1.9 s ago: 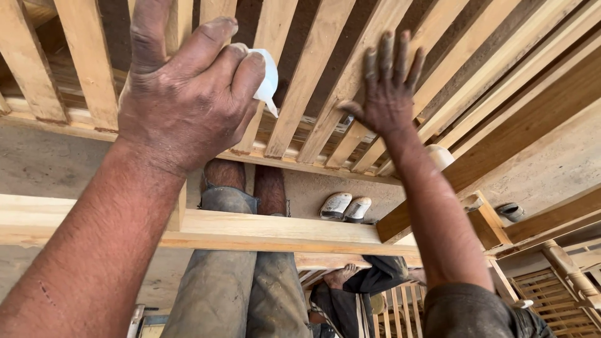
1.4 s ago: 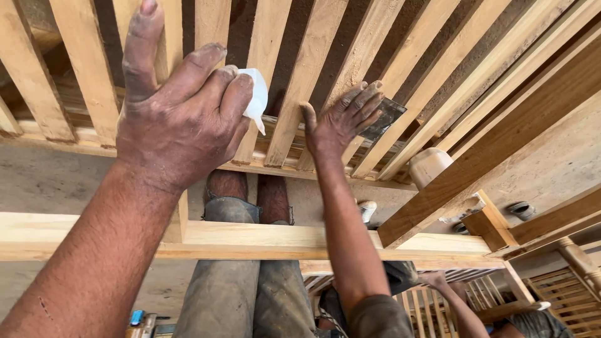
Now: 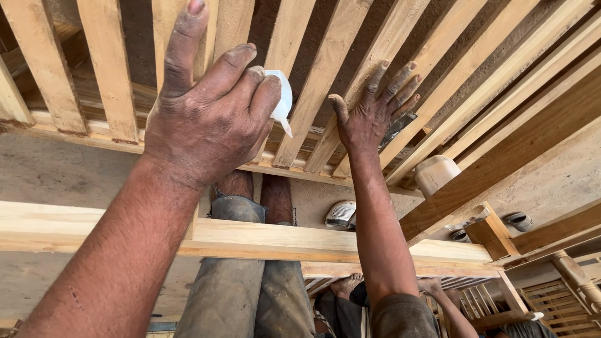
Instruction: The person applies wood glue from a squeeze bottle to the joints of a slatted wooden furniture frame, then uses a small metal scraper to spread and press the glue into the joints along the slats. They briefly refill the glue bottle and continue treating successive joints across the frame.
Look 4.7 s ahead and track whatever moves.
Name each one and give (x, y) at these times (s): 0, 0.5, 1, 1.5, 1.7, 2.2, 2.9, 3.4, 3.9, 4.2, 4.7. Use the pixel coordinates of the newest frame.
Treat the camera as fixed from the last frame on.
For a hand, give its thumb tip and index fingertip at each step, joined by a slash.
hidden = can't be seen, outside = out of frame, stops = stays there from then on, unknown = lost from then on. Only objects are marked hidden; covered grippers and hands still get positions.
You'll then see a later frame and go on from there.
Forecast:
left hand: (263, 76)/(251, 86) (263, 72)/(250, 88) (261, 72)/(250, 91) (260, 70)/(248, 92) (259, 68)/(248, 90) (265, 69)/(254, 86) (248, 94)/(242, 93) (254, 92)/(248, 87) (251, 85)/(248, 89) (247, 87)/(248, 90) (253, 81)/(248, 92)
right hand: (333, 100)/(382, 68) (336, 101)/(387, 79) (330, 103)/(376, 73) (334, 100)/(386, 77) (336, 97)/(389, 65) (306, 133)/(352, 100) (305, 135)/(348, 107) (316, 109)/(362, 86) (310, 131)/(357, 106) (310, 127)/(360, 107) (313, 140)/(355, 115)

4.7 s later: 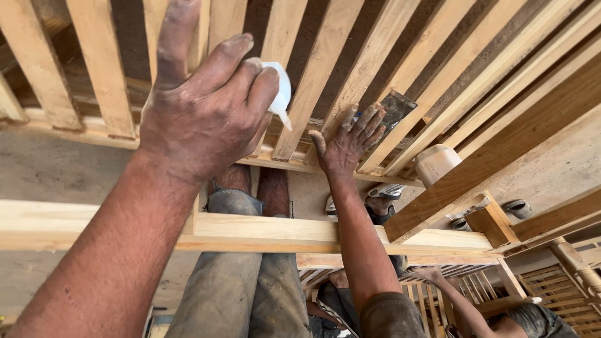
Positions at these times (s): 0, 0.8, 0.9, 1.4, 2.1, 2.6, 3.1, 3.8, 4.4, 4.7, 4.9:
small white glue squeeze bottle: (279, 87) (286, 85) (287, 84) (274, 75) (256, 73) (251, 75) (253, 77) (255, 79) (251, 77) (245, 76) (244, 75)
left hand: (249, 72)/(245, 84) (239, 74)/(243, 85) (240, 77)/(245, 79) (241, 85)/(236, 74) (222, 84)/(223, 70) (216, 85)/(219, 71) (216, 86)/(220, 75) (219, 86)/(223, 76) (223, 82)/(224, 67) (212, 83)/(208, 68) (214, 83)/(208, 70)
right hand: (312, 132)/(354, 105) (310, 146)/(338, 112) (316, 141)/(351, 110) (302, 154)/(329, 117) (299, 117)/(347, 90) (310, 99)/(365, 82) (311, 94)/(370, 89) (313, 87)/(369, 74) (272, 126)/(313, 89) (278, 148)/(305, 119) (280, 172)/(281, 143)

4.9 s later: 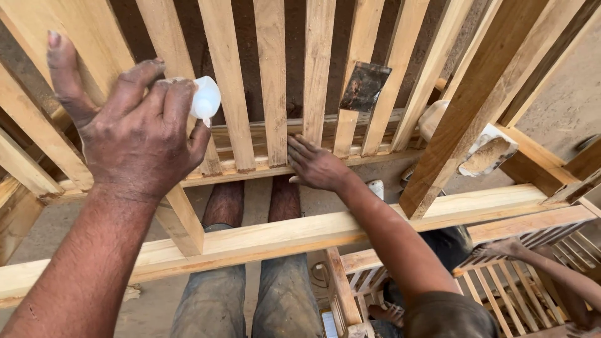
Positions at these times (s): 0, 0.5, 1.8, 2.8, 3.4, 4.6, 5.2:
small white glue squeeze bottle: (205, 98) (213, 96) (230, 91) (233, 93) (232, 96) (231, 93) (216, 94)
small dark metal scraper: (364, 87) (364, 87) (366, 85) (332, 41) (360, 83) (355, 37) (372, 102)
left hand: (180, 113)/(170, 103) (187, 112)/(184, 104) (206, 112)/(195, 104) (199, 95)/(197, 99) (201, 91)/(199, 99) (201, 98)/(196, 102) (198, 98)/(190, 95)
right hand: (292, 179)/(284, 151) (292, 131)/(309, 83) (362, 59)/(377, 46) (346, 43)/(342, 41) (360, 91)/(357, 87) (361, 41)/(353, 38) (380, 114)/(385, 112)

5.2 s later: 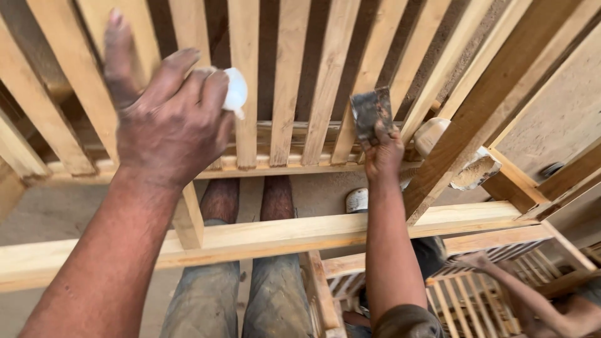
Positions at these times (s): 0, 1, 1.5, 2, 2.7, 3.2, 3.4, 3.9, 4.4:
small white glue squeeze bottle: (234, 89) (185, 82) (188, 85) (204, 89) (226, 97) stops
left hand: (215, 91)/(209, 88) (176, 98)/(159, 82) (182, 97)/(162, 78) (197, 104)/(189, 80) (212, 109)/(213, 88) (221, 112)/(220, 86) (220, 111)/(217, 87) (217, 106)/(212, 88) (215, 103)/(209, 88)
right hand: (377, 125)/(382, 124) (363, 174)/(367, 171) (426, 174)/(437, 175) (449, 173)/(454, 176) (330, 97)/(332, 104) (321, 93)/(329, 101) (319, 98)/(329, 105) (320, 105)/(325, 109) (321, 97)/(329, 104)

